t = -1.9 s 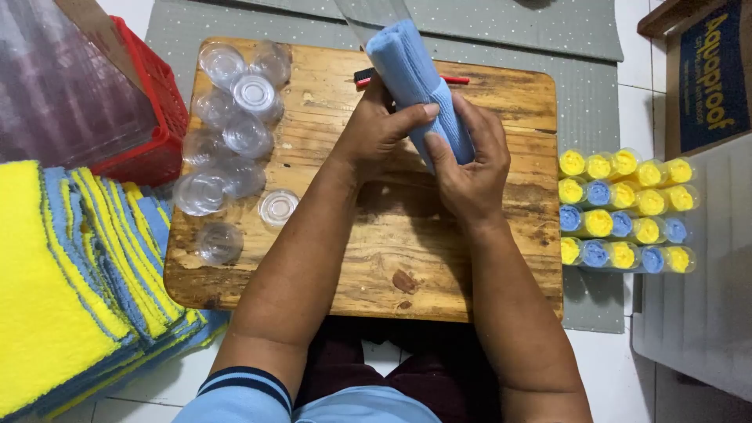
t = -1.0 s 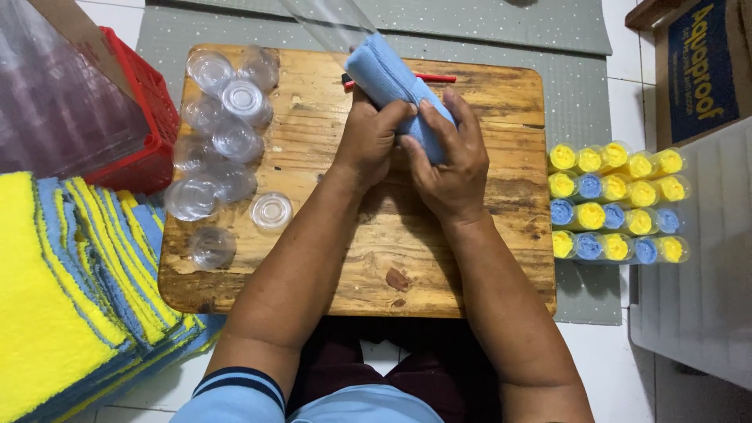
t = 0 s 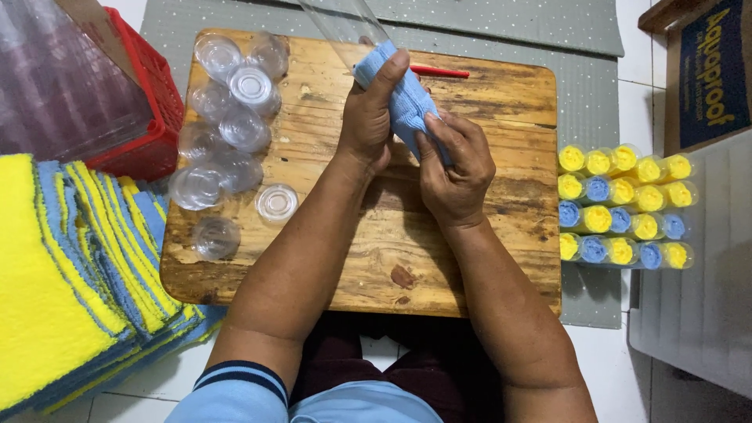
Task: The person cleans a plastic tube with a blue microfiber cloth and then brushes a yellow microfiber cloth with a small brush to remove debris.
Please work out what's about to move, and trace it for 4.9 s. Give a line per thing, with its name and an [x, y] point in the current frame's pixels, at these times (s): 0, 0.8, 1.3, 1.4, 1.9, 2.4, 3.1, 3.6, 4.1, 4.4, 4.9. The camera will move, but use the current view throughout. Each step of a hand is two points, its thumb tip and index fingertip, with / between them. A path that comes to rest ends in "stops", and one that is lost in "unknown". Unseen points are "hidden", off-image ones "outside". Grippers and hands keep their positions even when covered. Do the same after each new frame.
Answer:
clear plastic tube: [363, 45] [363, 43] [352, 42] [349, 39] [362, 42] [375, 42] [358, 41] [344, 36] [364, 38] [354, 36] [347, 38]
rolled blue microfiber cloth: [408, 103] [410, 110] [397, 102] [394, 102] [399, 105] [410, 104] [395, 106] [385, 98] [398, 97] [387, 102] [378, 99]
left hand: [403, 58]/[399, 71] [411, 67]/[388, 40] [396, 56]/[390, 64] [393, 54]/[390, 63] [392, 54]/[383, 49] [403, 62]/[400, 52] [383, 50]/[395, 62] [360, 34]/[393, 60] [395, 51]/[408, 66] [368, 48]/[409, 64] [357, 43]/[397, 64]
right hand: [422, 134]/[430, 119] [420, 131]/[431, 119] [413, 135]/[417, 117] [400, 144]/[414, 117] [415, 136]/[424, 118] [427, 132]/[441, 118] [422, 132]/[422, 116] [394, 148]/[415, 110] [409, 142]/[428, 111] [419, 146]/[420, 122] [415, 141]/[411, 124]

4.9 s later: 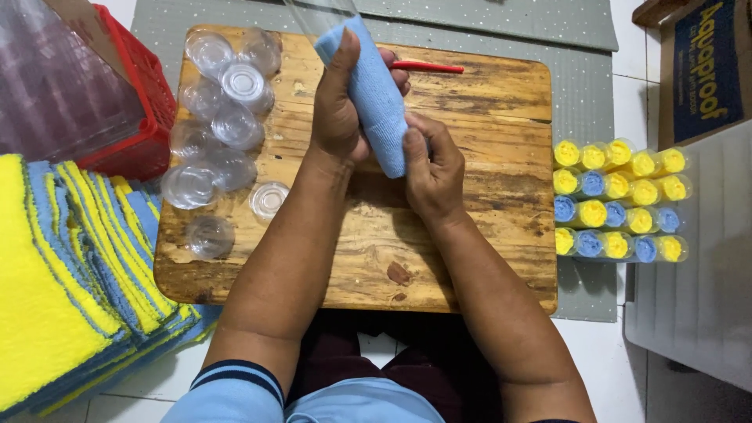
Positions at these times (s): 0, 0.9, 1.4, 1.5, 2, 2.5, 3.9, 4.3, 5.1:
clear plastic tube: [340, 32] [354, 37] [340, 32] [340, 33] [346, 35] [330, 32] [337, 35] [341, 36] [334, 37]
rolled blue microfiber cloth: [372, 94] [386, 89] [375, 86] [374, 83] [386, 86] [374, 90] [373, 87] [375, 88] [368, 83]
left hand: [350, 36]/[391, 59] [379, 46]/[399, 63] [353, 31]/[377, 50] [350, 32]/[389, 53] [364, 31]/[360, 30] [345, 35]/[360, 26] [347, 30]/[381, 47] [355, 29]/[385, 52] [348, 23]/[372, 44]
right hand: [410, 136]/[406, 119] [399, 141]/[417, 110] [417, 135]/[410, 106] [415, 127]/[407, 105] [409, 132]/[432, 97] [409, 133]/[431, 95] [395, 150]/[413, 102] [419, 131]/[414, 116] [412, 145]/[402, 114]

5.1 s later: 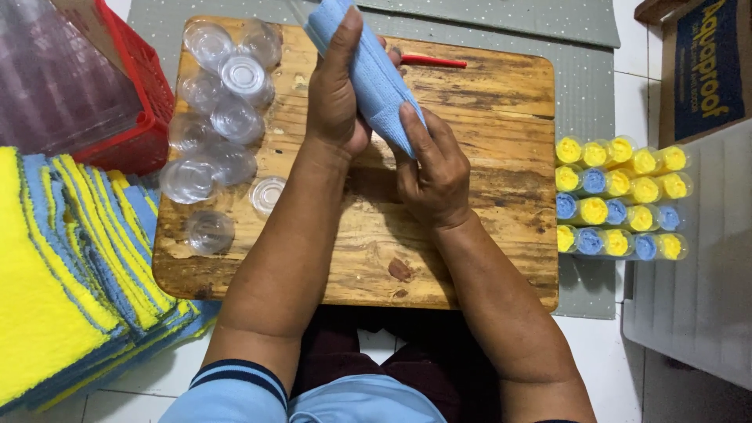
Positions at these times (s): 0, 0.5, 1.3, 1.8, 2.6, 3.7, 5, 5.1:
clear plastic tube: [338, 31] [349, 30] [331, 27] [332, 31] [341, 29] [400, 56] stops
rolled blue microfiber cloth: [372, 78] [381, 76] [359, 69] [364, 79] [370, 75] [402, 84] stops
left hand: [353, 16]/[376, 38] [374, 30]/[386, 48] [326, 18]/[371, 30] [352, 27]/[349, 20] [352, 31]/[351, 19] [426, 75]/[407, 28] [418, 63]/[403, 36] [414, 62]/[398, 34]
right hand: [416, 142]/[407, 110] [416, 140]/[415, 107] [388, 149]/[403, 103] [397, 141]/[403, 109] [410, 138]/[418, 102] [371, 158]/[384, 138] [376, 151]/[430, 77] [382, 154]/[424, 78]

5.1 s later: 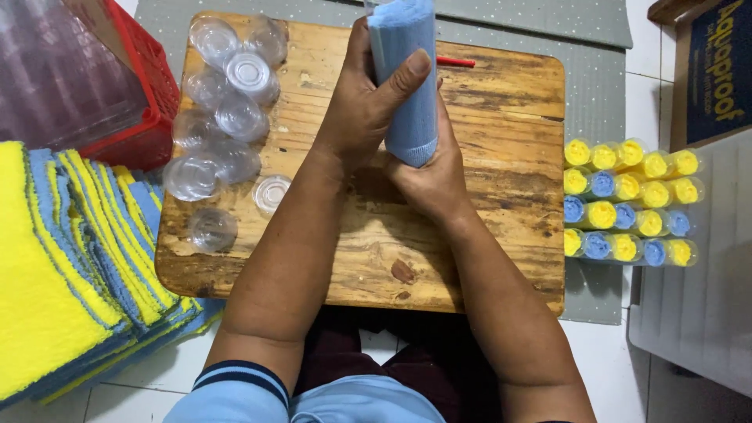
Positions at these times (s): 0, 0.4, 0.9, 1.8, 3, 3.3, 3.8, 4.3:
clear plastic tube: [404, 53] [408, 55] [415, 55] [420, 52] [408, 55] [405, 51] [409, 54] [415, 54]
rolled blue microfiber cloth: [407, 82] [412, 82] [418, 80] [423, 76] [411, 78] [407, 78] [412, 78] [419, 78]
left hand: [423, 60]/[407, 31] [432, 65]/[411, 41] [449, 79]/[421, 41] [450, 83]/[426, 46] [452, 75]/[407, 48] [446, 67]/[409, 50] [451, 82]/[419, 45] [457, 87]/[424, 54]
right hand: [388, 153]/[432, 77] [386, 149]/[455, 76] [395, 147]/[458, 75] [394, 143]/[451, 73] [378, 142]/[426, 71] [385, 152]/[413, 80] [398, 153]/[447, 77] [397, 147]/[449, 72]

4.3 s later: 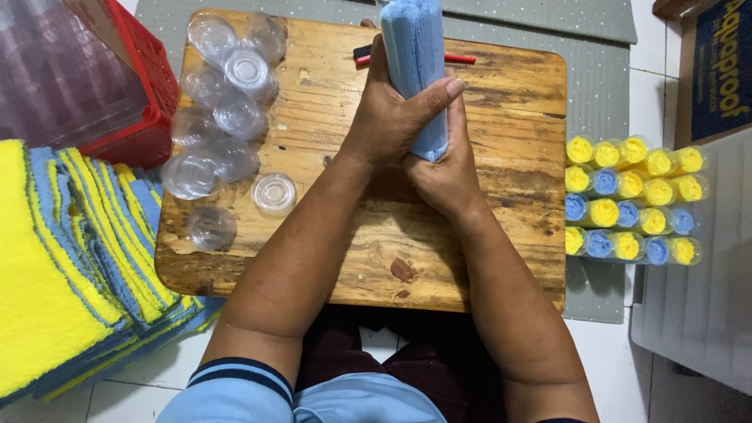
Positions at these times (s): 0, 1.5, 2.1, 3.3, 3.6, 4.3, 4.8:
clear plastic tube: [416, 53] [410, 52] [392, 44] [369, 44] [367, 43] [359, 44] [359, 43]
rolled blue microfiber cloth: [419, 76] [414, 71] [396, 64] [381, 62] [379, 61] [371, 60] [371, 60]
left hand: [458, 86]/[425, 52] [453, 74]/[410, 34] [428, 62]/[383, 23] [377, 19]/[380, 24] [375, 17]/[378, 27] [371, 18]/[364, 9] [377, 25]/[362, 8]
right hand: [398, 146]/[450, 70] [398, 143]/[466, 72] [378, 170]/[426, 73] [414, 135]/[418, 122] [410, 134]/[418, 121] [409, 132]/[413, 124] [405, 131]/[417, 104]

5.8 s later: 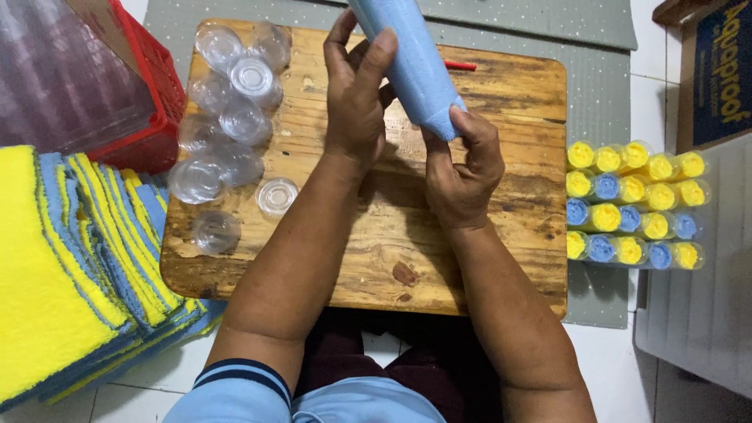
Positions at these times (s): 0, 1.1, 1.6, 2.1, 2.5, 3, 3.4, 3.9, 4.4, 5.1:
clear plastic tube: [407, 47] [364, 51] [370, 51] [361, 50] [363, 51] [366, 52] [377, 53] [378, 55] [370, 54] [367, 53]
rolled blue microfiber cloth: [414, 62] [370, 66] [377, 67] [368, 65] [370, 66] [372, 66] [383, 67] [385, 68] [376, 67] [373, 65]
left hand: [383, 41]/[359, 14] [384, 36]/[359, 22] [391, 39]/[362, 19] [375, 30]/[359, 21] [377, 34]/[359, 16] [380, 35]/[367, 19] [400, 46]/[380, 27] [401, 45]/[379, 26] [376, 31]/[379, 28] [379, 34]/[363, 18]
right hand: [429, 129]/[455, 117] [403, 136]/[417, 127] [403, 135]/[418, 110] [381, 157]/[402, 125] [387, 146]/[402, 123] [393, 143]/[405, 122] [408, 143]/[420, 123] [409, 137]/[420, 119] [403, 135]/[420, 121] [393, 140]/[408, 120]

